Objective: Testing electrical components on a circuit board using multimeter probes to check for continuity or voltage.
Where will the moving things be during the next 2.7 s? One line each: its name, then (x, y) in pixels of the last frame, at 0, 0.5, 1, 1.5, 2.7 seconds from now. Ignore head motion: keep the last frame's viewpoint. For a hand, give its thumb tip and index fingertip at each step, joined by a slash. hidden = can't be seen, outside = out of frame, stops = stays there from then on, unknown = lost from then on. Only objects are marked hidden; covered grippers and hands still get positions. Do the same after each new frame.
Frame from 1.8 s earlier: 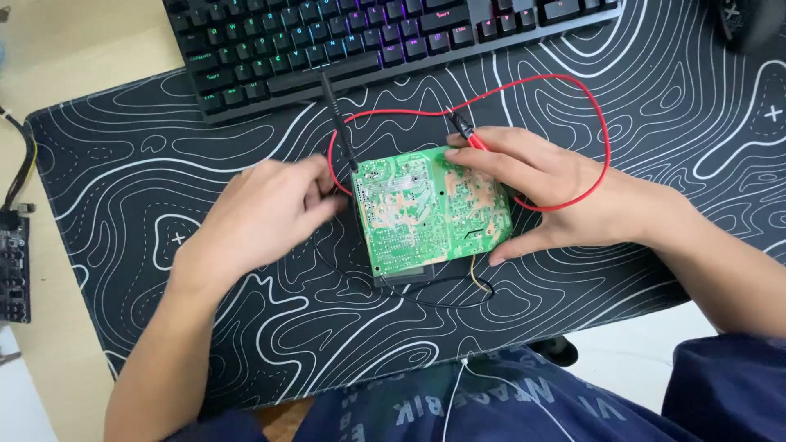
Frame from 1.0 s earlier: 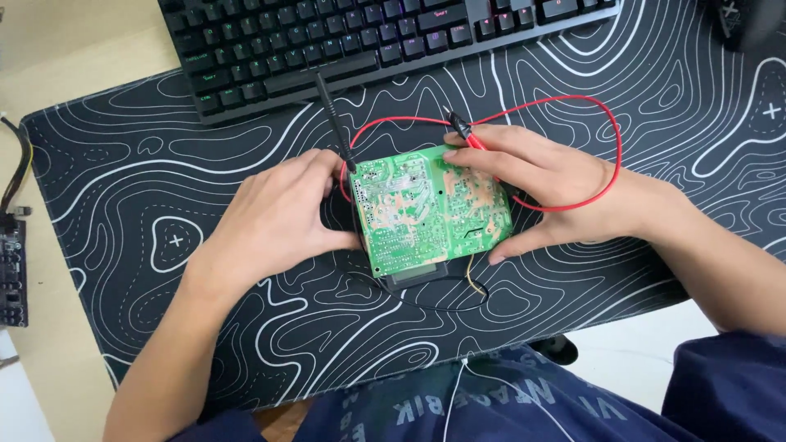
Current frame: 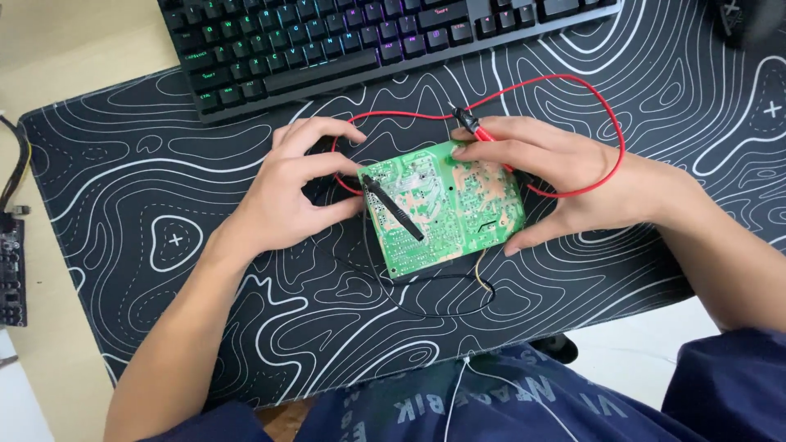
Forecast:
red multimeter probe: (476, 130) (480, 127) (480, 127) (479, 124) (534, 139)
black multimeter probe: (394, 209) (394, 209) (394, 209) (394, 209) (319, 124)
dark multimeter: (365, 211) (360, 194) (357, 182) (354, 178) (341, 173)
left hand: (367, 202)/(361, 182) (377, 202)/(372, 169) (373, 189)/(364, 174) (356, 197)/(368, 131) (355, 156)/(353, 139)
right hand: (513, 259)/(460, 157) (512, 258)/(462, 154) (510, 255)/(463, 155) (505, 251)/(465, 148) (525, 152)/(502, 154)

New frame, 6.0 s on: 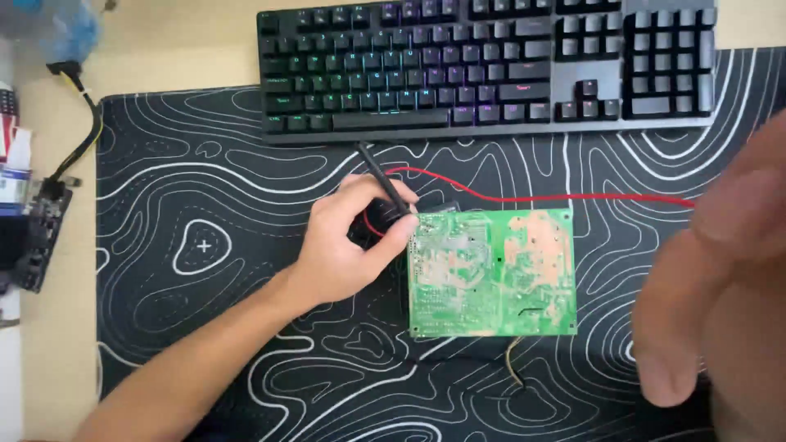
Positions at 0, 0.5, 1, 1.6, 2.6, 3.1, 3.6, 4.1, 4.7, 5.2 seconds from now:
red multimeter probe: hidden hidden (783, 282) (583, 254) stops
black multimeter probe: (384, 179) (378, 173) (377, 176) (388, 175) (401, 173) (396, 163) (399, 173) (389, 166) stops
dark multimeter: (388, 221) (392, 213) (367, 223) (374, 232) (393, 253) stops

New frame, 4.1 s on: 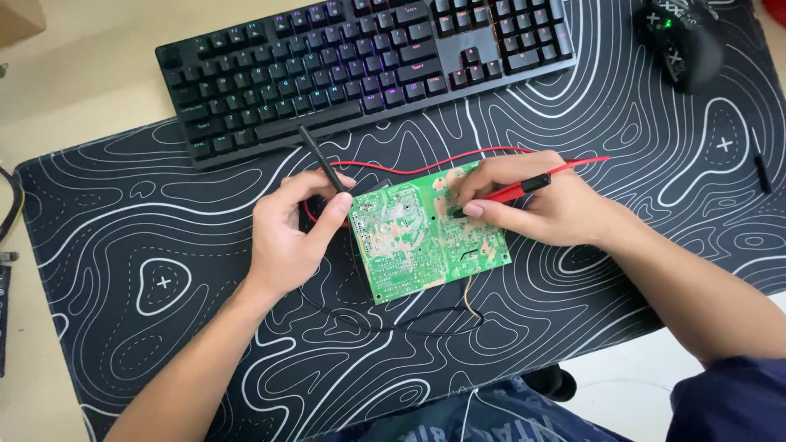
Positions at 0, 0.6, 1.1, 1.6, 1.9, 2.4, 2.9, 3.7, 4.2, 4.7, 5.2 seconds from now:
black multimeter probe: (323, 161) (321, 160) (323, 161) (325, 162) (331, 171) (360, 184) (384, 172) (333, 150) (305, 184) (383, 230) (358, 176)
left hand: (347, 197)/(352, 187) (347, 196)/(352, 185) (348, 197)/(351, 187) (347, 198)/(353, 189) (351, 201)/(355, 194) (357, 206)/(363, 187) (359, 204)/(369, 184) (345, 189)/(357, 182) (337, 203)/(347, 194) (348, 202)/(359, 204) (367, 187)/(357, 178)

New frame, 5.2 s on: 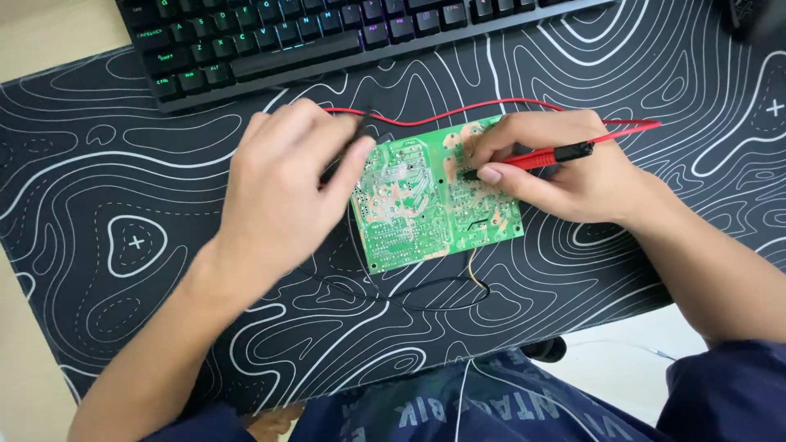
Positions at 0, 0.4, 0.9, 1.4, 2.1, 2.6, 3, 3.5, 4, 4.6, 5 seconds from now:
green circuit board: (432, 195) (432, 191) (427, 194) (428, 194) (428, 193) (433, 191) (428, 185) (416, 166) (435, 180) (448, 186) (433, 190)
red multimeter probe: (533, 160) (542, 159) (513, 204) (499, 220) (570, 131) (566, 100) (563, 111) (557, 106) (579, 104) (622, 101) (593, 110)
black multimeter probe: (359, 128) (303, 102) (294, 105) (294, 108) (289, 110) (289, 114) (278, 108) (283, 99) (302, 128) (297, 125) (281, 124)
left hand: (369, 141)/(357, 130) (339, 133)/(337, 130) (330, 133)/(336, 139) (332, 139)/(338, 149) (329, 135)/(336, 150) (331, 140)/(338, 152) (319, 126)/(334, 135) (309, 107)/(322, 116) (339, 134)/(345, 138) (342, 140)/(352, 142) (332, 136)/(340, 140)
right hand: (482, 174)/(478, 167) (479, 177)/(472, 168) (459, 211)/(458, 202) (459, 241)/(446, 218) (533, 125)/(522, 138) (548, 68)/(535, 99) (537, 81)/(521, 111) (544, 74)/(519, 85) (498, 247)/(466, 119) (637, 73)/(551, 99) (541, 102)/(525, 121)

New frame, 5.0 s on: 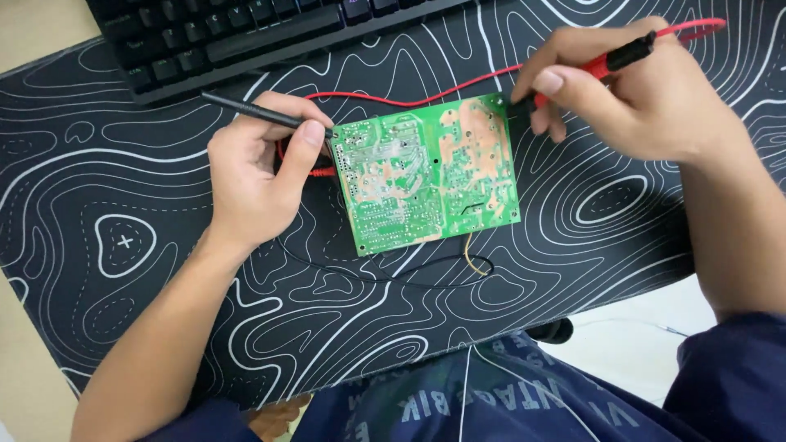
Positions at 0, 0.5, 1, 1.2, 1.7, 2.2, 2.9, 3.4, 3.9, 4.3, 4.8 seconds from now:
green circuit board: (425, 174) (426, 173) (426, 173) (423, 170) (426, 168) (425, 170) (422, 167) (424, 169) (420, 160) stops
red multimeter probe: (587, 72) (586, 75) (588, 75) (581, 79) (585, 64) (565, 50) (554, 16) (565, 69) stops
black multimeter probe: (260, 113) (260, 113) (259, 116) (254, 117) (255, 120) (263, 110) (259, 103) (289, 168) (442, 148) (558, 132) (519, 145)
left hand: (315, 123)/(325, 126) (316, 126)/(328, 126) (317, 124)/(326, 127) (313, 124)/(323, 127) (314, 126)/(324, 129) (314, 129)/(325, 134) (300, 118)/(317, 117) (329, 164)/(351, 156) (458, 232)/(424, 223) (406, 236)/(363, 99) (400, 247)/(366, 102)
right hand: (536, 73)/(520, 96) (535, 74)/(523, 93) (538, 67)/(522, 90) (534, 70)/(517, 88) (535, 50)/(520, 71) (512, 56)/(504, 60) (528, 30)/(524, 97) (509, 96)/(567, 134) (520, 224)/(490, 210) (534, 155)/(528, 158) (488, 175)/(478, 149)

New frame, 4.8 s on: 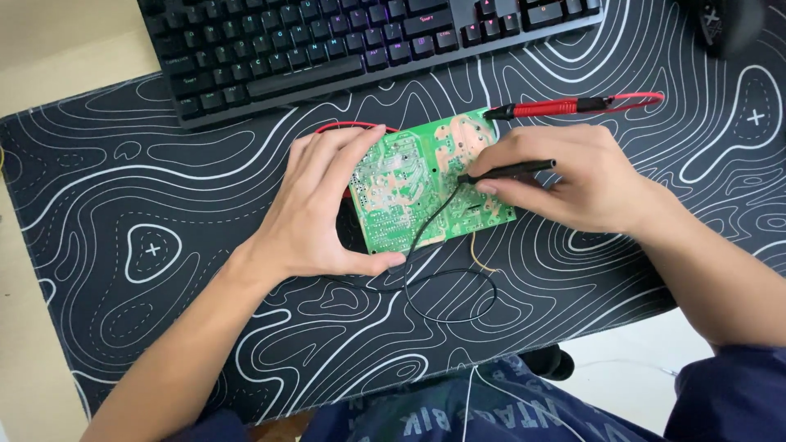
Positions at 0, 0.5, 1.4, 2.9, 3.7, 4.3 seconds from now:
black multimeter probe: (510, 171) (565, 139) (489, 211) (509, 225) (492, 239) (494, 241)
left hand: (404, 262)/(380, 132) (398, 243)/(378, 135) (403, 248)/(376, 137) (406, 261)/(376, 133) stops
right hand: (483, 196)/(475, 173) (534, 165)/(539, 189) (495, 196)/(494, 188) (472, 226)/(452, 206) (458, 238)/(437, 223) (457, 237)/(440, 227)

